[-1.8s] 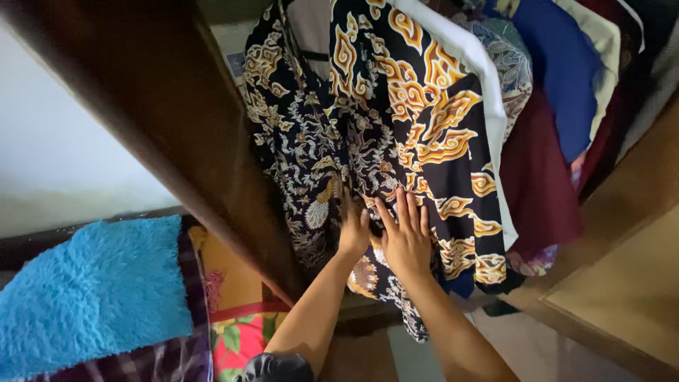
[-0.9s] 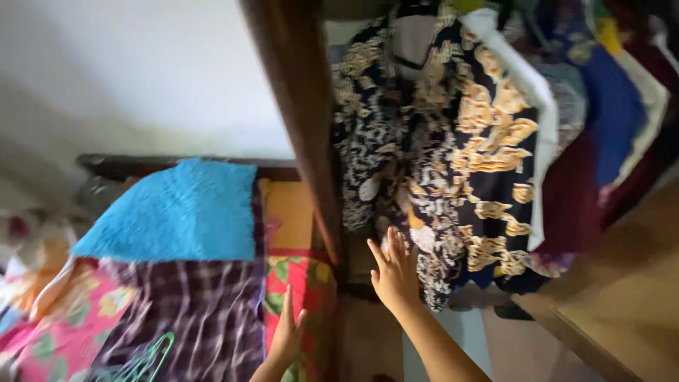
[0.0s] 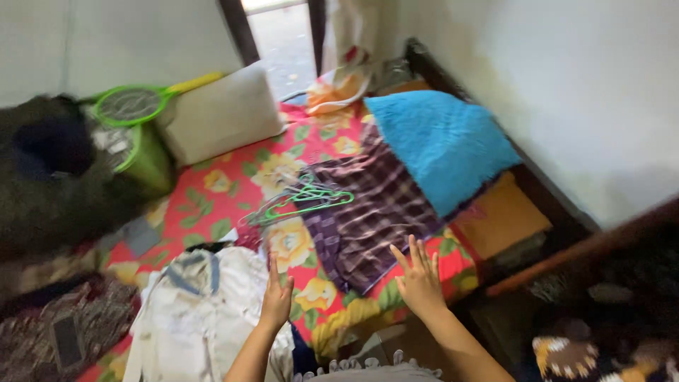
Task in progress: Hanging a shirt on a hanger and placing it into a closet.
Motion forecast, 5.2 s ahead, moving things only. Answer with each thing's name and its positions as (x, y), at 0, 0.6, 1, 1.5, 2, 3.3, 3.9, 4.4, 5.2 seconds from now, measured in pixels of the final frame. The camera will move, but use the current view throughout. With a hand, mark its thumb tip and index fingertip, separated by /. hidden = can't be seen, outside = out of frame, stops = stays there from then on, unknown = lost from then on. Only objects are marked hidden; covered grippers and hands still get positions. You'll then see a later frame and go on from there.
cream blouse with denim lace collar: (207, 318) (207, 318) (207, 318) (207, 318) (207, 318) (207, 318) (207, 318) (207, 318) (221, 304)
left hand: (293, 277)/(271, 254) (215, 330)/(185, 317) (169, 352)/(136, 343) (130, 363)/(93, 356) (141, 342)/(106, 335) (166, 289)/(134, 285) (172, 292)/(147, 282) (172, 295)/(155, 287) (168, 288)/(162, 288)
right hand: (397, 278)/(393, 243) (334, 289)/(316, 258) (288, 299)/(268, 271) (247, 300)/(226, 273) (231, 293)/(210, 267) (214, 254)/(197, 237) (215, 257)/(201, 242) (220, 261)/(207, 248) (226, 264)/(227, 258)

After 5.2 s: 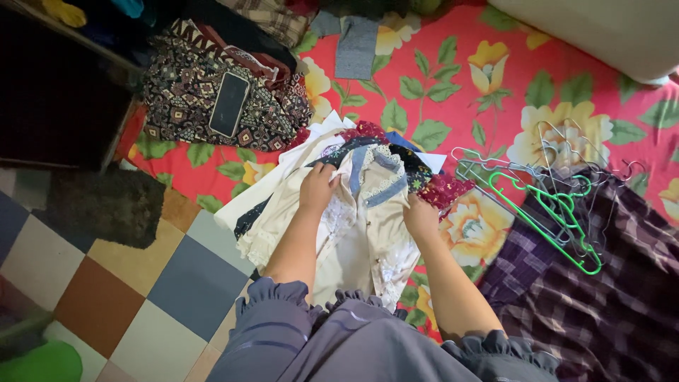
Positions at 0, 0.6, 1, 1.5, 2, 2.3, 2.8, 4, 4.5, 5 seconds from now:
cream blouse with denim lace collar: (359, 225) (361, 232) (358, 247) (362, 290) (400, 335) (437, 362) outside outside outside outside
left hand: (338, 177)/(333, 170) (328, 195)/(327, 184) (307, 220)/(305, 211) (275, 297)/(275, 284) outside/(284, 377) outside outside outside outside outside
right hand: (404, 208)/(410, 202) (416, 221)/(422, 204) (425, 241)/(431, 235) (447, 318)/(456, 304) outside outside outside outside outside outside

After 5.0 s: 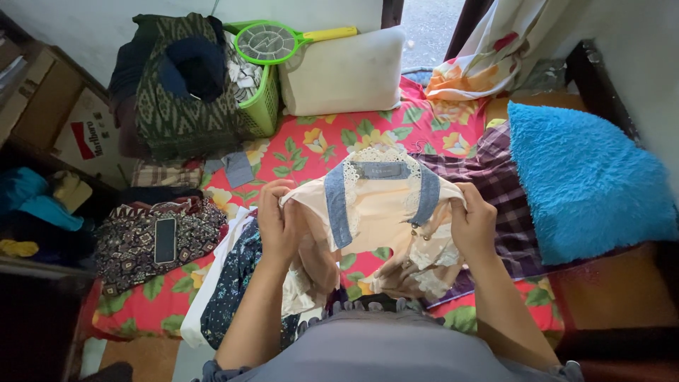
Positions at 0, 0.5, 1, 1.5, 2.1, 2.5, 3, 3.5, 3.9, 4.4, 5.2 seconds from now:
left hand: (290, 193)/(290, 192) (308, 208)/(316, 207) (348, 217)/(309, 188) (326, 212)/(314, 194) (329, 206)/(324, 197) (333, 204)/(330, 199) (364, 204)/(350, 195) (364, 200)/(351, 189) (361, 198)/(356, 191) (361, 201)/(357, 196) (357, 207)/(353, 202)
right hand: (452, 192)/(452, 187) (450, 190)/(451, 188) (441, 198)/(424, 197) (392, 220)/(425, 221) (416, 208)/(420, 198) (415, 205)/(416, 203) (410, 198)/(414, 193) (408, 193)/(410, 192) (405, 196)/(406, 194) (408, 193)/(406, 194) (428, 187)/(433, 180)

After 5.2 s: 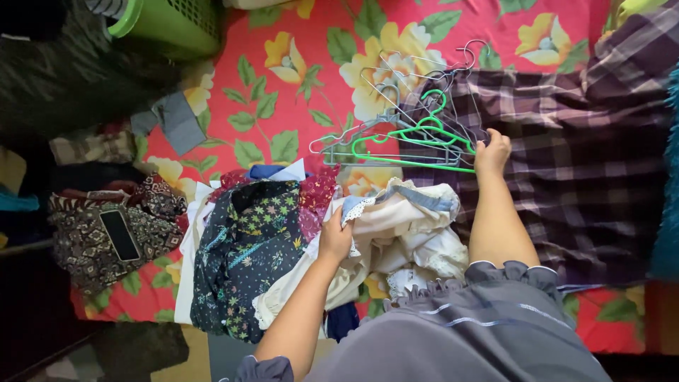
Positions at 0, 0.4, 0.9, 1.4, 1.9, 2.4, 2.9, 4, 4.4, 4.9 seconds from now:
cream blouse with denim lace collar: (393, 233) (392, 235) (389, 243) (387, 262) (376, 276) (364, 338) outside outside outside outside
thin wire hanger: (437, 95) (434, 95) (433, 96) (431, 114) (438, 148) (459, 162) (464, 203) (409, 241) (402, 241) (439, 282)
left hand: (352, 218)/(346, 203) (351, 223)/(344, 208) (349, 231)/(344, 218) (337, 241)/(332, 224) (310, 248)/(316, 235) (266, 309)/(285, 293) (224, 356)/(243, 330) outside outside outside
right hand: (478, 141)/(489, 128) (476, 144)/(483, 135) (481, 141)/(477, 138) (482, 159)/(473, 168) (486, 204)/(474, 206) (528, 270)/(506, 264) (576, 375)/(539, 356) outside outside outside

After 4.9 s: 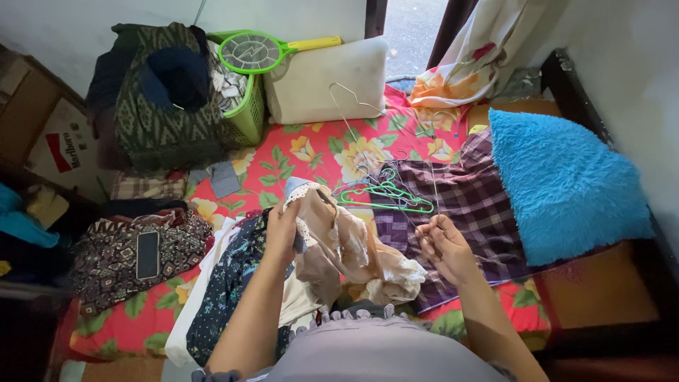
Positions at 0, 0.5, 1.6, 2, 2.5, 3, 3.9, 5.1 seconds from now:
cream blouse with denim lace collar: (342, 246) (336, 239) (324, 208) (330, 224) (333, 225) (330, 227) (333, 236) (348, 231)
thin wire hanger: (393, 143) (407, 152) (419, 248) (405, 224) (402, 230) (381, 183) (324, 204) (339, 190)
left hand: (297, 201)/(303, 197) (297, 189)/(297, 186) (308, 115)/(305, 113) (337, 132)/(339, 129) (364, 180)/(372, 162) (346, 166)/(354, 159) (285, 198)/(287, 189) (304, 195)/(312, 179)
right hand: (435, 228)/(432, 227) (421, 249)/(428, 237) (424, 257)/(418, 252) (415, 258)/(412, 251) (419, 248)/(414, 243) (415, 257)/(433, 250) (412, 200)/(409, 192) (396, 148)/(402, 121)

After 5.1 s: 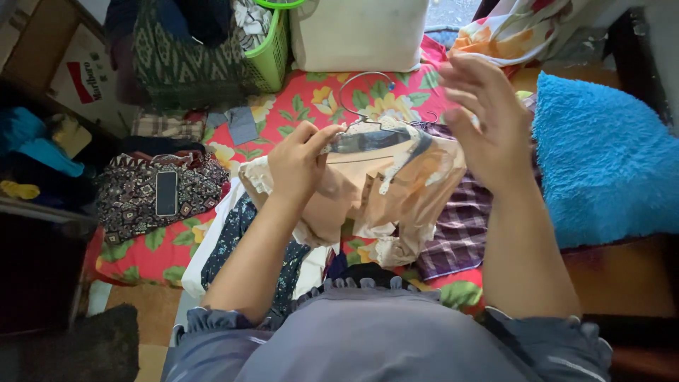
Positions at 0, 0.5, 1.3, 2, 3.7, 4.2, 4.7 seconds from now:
cream blouse with denim lace collar: (371, 189) (360, 191) (367, 173) (375, 172) (381, 159) (379, 160) (393, 169)
thin wire hanger: (366, 144) (364, 140) (380, 116) (392, 125) hidden (385, 112) (390, 123)
left hand: (328, 146)/(339, 128) (336, 139)/(338, 125) (336, 205)/(334, 199) (298, 161)/(295, 168) (338, 169)/(334, 156) (327, 156)/(317, 136) (378, 189)/(399, 171)
right hand: (444, 97)/(456, 64) (363, 84)/(360, 89) (363, 47)/(366, 39) (373, 33)/(378, 30) unknown

